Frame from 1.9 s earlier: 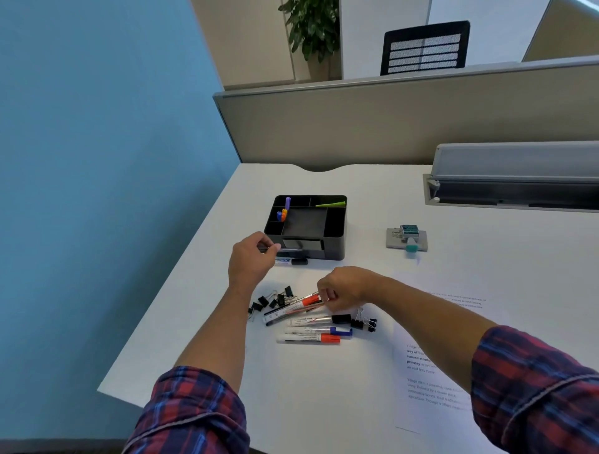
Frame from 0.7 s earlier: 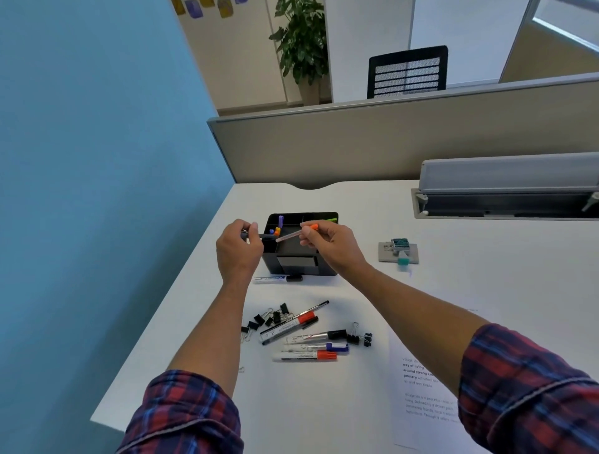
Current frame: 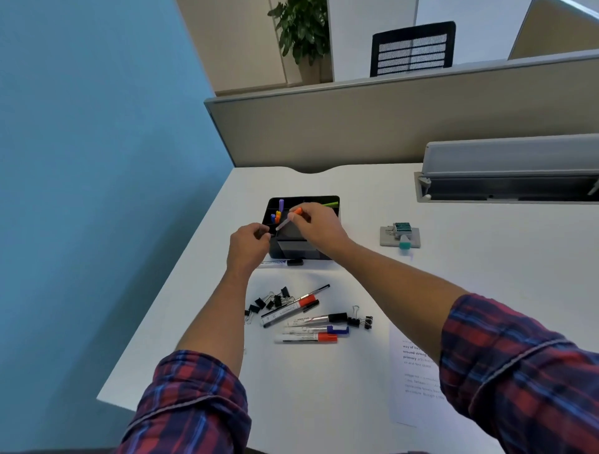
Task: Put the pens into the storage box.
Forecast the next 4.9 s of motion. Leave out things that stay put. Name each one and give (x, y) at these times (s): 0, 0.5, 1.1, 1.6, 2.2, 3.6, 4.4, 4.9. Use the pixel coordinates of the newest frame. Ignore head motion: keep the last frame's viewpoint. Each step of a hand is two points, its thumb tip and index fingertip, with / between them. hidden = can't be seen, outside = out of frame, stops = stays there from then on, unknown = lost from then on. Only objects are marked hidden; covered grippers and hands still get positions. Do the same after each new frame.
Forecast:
orange-capped pen: (289, 219) (281, 225) (259, 232) (259, 232) (259, 232) (259, 232) hidden hidden
black-capped pen: (299, 310) (299, 310) (299, 310) (299, 310) (296, 315) (272, 214) (274, 224) hidden
left hand: (267, 235)/(268, 231) (271, 233)/(271, 235) (272, 239)/(274, 239) (275, 312)/(260, 308) (278, 324)/(274, 318) (278, 268)/(271, 233) (264, 248)/(264, 233) (265, 236)/(266, 222)
right hand: (291, 213)/(290, 213) (280, 219)/(282, 225) (287, 232)/(281, 228) (303, 305)/(299, 295) (309, 305)/(309, 295) (285, 201)/(281, 201) (285, 215)/(280, 211) (293, 214)/(283, 192)

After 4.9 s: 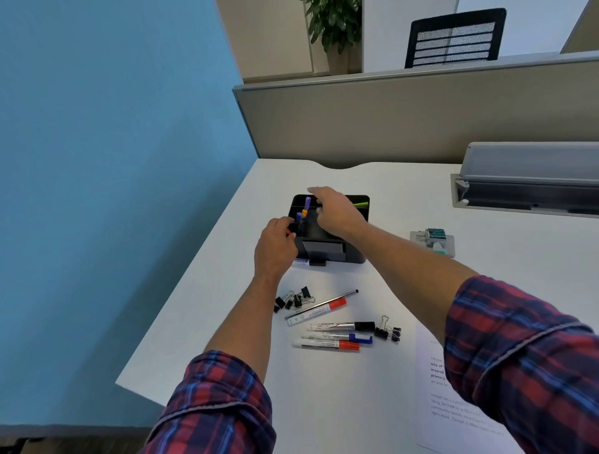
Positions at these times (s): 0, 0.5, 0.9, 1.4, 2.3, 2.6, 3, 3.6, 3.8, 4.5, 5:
red-capped white marker: (317, 312) (317, 312) (317, 312) (317, 312) (317, 312) (317, 312) (317, 312) (326, 310) (328, 312) (298, 219) (273, 194)
black-capped white marker: (343, 326) (343, 326) (343, 326) (343, 326) (343, 326) (343, 326) (343, 326) (341, 328) (342, 326) (322, 234) (316, 206)
bunch of colored pens: (303, 212) (297, 217) (297, 220) (304, 196) (295, 223) stops
left hand: (290, 234)/(292, 220) (299, 231)/(294, 223) (295, 229)/(292, 227) (293, 230)/(290, 224) (285, 228)/(284, 226) (286, 227)/(287, 224) (314, 269)/(299, 273) (324, 312)/(319, 305) (327, 315)/(321, 307) (296, 221)/(297, 215) (278, 187)/(283, 191)
right hand: (321, 213)/(311, 188) (301, 218)/(288, 210) (303, 219)/(296, 219) (323, 178)/(309, 182) (305, 220)/(296, 216) (314, 228)/(300, 214) (330, 282)/(330, 282) (359, 333)/(360, 323) (355, 330)/(356, 320) (338, 213)/(339, 213) (328, 201)/(327, 199)

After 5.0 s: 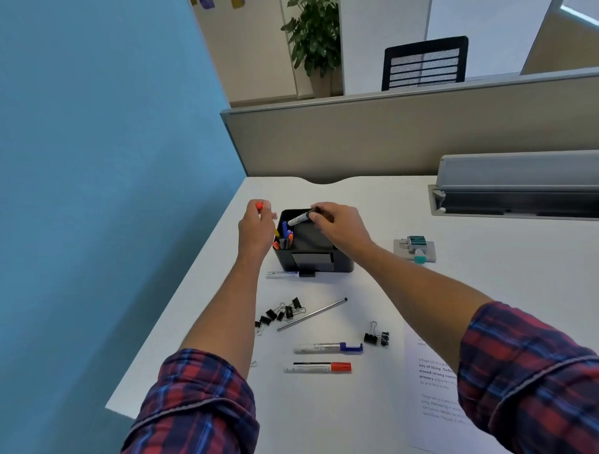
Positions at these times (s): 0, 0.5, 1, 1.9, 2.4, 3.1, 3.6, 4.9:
red-capped white marker: (261, 209) (280, 216) (289, 223) stops
red-capped white marker: (319, 368) (319, 368) (319, 368) (319, 368) (325, 396) (347, 342) (294, 218) (278, 220)
black-capped white marker: (291, 274) (291, 274) (291, 274) (288, 274) (294, 275) (296, 256) (313, 208) (296, 220)
left hand: (265, 202)/(270, 205) (281, 213)/(283, 215) (282, 217)/(281, 224) (334, 390)/(308, 365) (329, 397)/(324, 384) (350, 347)/(341, 347) (295, 211)/(294, 219) (271, 215)/(278, 213)
right hand: (313, 214)/(312, 211) (305, 219)/(303, 220) (304, 221)/(300, 215) (320, 285)/(302, 276) (323, 289)/(313, 284) (301, 238)/(297, 233) (324, 203)/(322, 198) (306, 213)/(300, 209)

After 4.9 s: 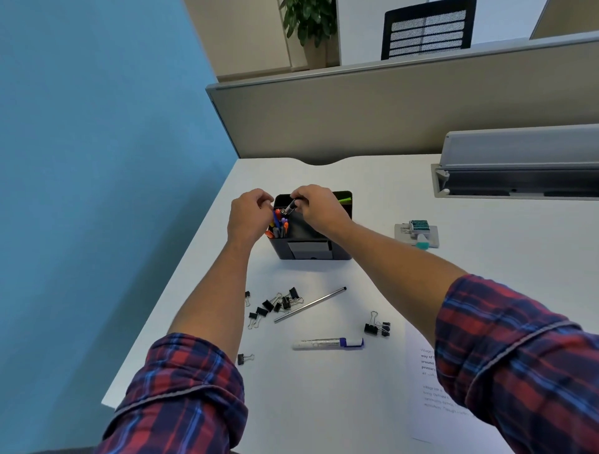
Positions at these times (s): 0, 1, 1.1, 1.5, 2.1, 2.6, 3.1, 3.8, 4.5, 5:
blue-capped white marker: (328, 344) (353, 353) (357, 353) (324, 269) (301, 210) (301, 194) (289, 196) (280, 205) stops
thin silver pen: (311, 305) (311, 305) (311, 305) (311, 305) (311, 305) (311, 305) (311, 305) (311, 305) (311, 305) (302, 336)
left hand: (264, 202)/(272, 200) (359, 350)/(351, 334) (358, 346)/(354, 334) (329, 267)/(324, 271) (277, 209)/(277, 212) (284, 254)/(280, 239) (283, 256)/(281, 238) (285, 251)/(282, 241) (276, 252)/(283, 237) (274, 254)/(283, 237)
right hand: (301, 199)/(295, 194) (311, 231)/(287, 213) (310, 233)/(289, 215) (309, 227)/(298, 225) (293, 202)/(297, 196) (301, 194)/(302, 188) (291, 187)/(293, 187) (289, 220)/(274, 192) (303, 297)/(302, 291) (317, 309)/(308, 296)

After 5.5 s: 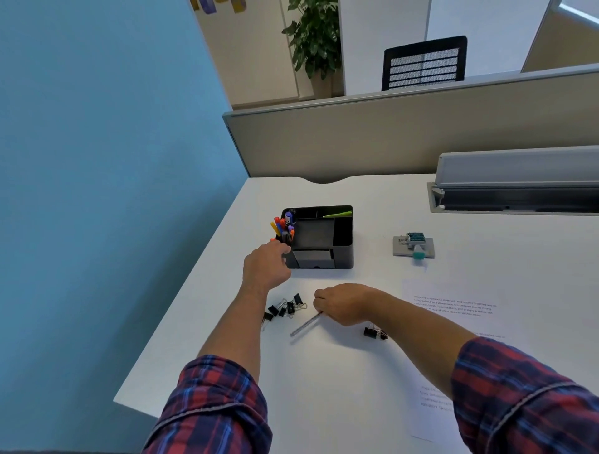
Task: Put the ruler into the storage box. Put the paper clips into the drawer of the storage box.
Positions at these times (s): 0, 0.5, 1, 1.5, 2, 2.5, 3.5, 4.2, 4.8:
thin silver pen: (313, 320) (329, 235) (362, 211) (359, 216) (358, 225) hidden hidden hidden hidden
left hand: (283, 262)/(288, 247) (286, 262)/(290, 246) (293, 254)/(293, 245) (289, 248)/(291, 247) (295, 247)/(291, 246) (294, 246)/(291, 247) (293, 248)/(292, 245) (296, 252)/(293, 244) (299, 253)/(293, 242)
right hand: (329, 307)/(324, 308) (334, 240)/(323, 231) (354, 209)/(354, 218) (353, 221)/(352, 221) (353, 216)/(352, 218) (345, 231)/(346, 210) (324, 286)/(313, 271) (318, 277)/(319, 265) (316, 276)/(322, 269)

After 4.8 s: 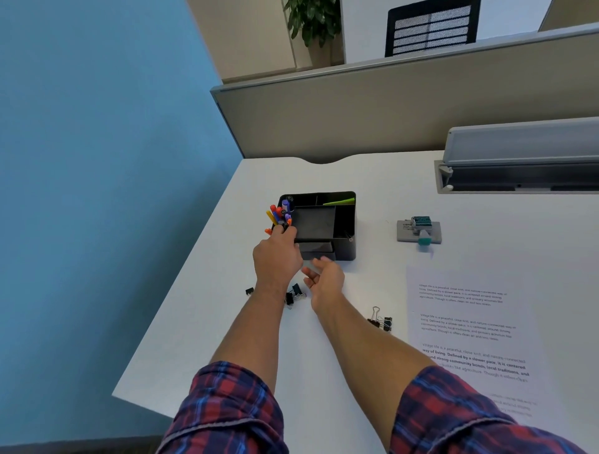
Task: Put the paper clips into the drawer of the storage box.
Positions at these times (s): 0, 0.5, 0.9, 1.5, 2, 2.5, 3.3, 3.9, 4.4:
translucent plastic drawer: (315, 251) (316, 250) (315, 251) (316, 250) (316, 251) (315, 252) (316, 256) (316, 263) (315, 272)
right hand: (315, 265)/(322, 257) (332, 264)/(332, 255) (329, 266)/(325, 261) (319, 267)/(324, 253) (318, 271)/(321, 257) (315, 270)/(317, 255) (329, 279)/(321, 272) (330, 296)/(321, 288) (329, 298)/(319, 291)

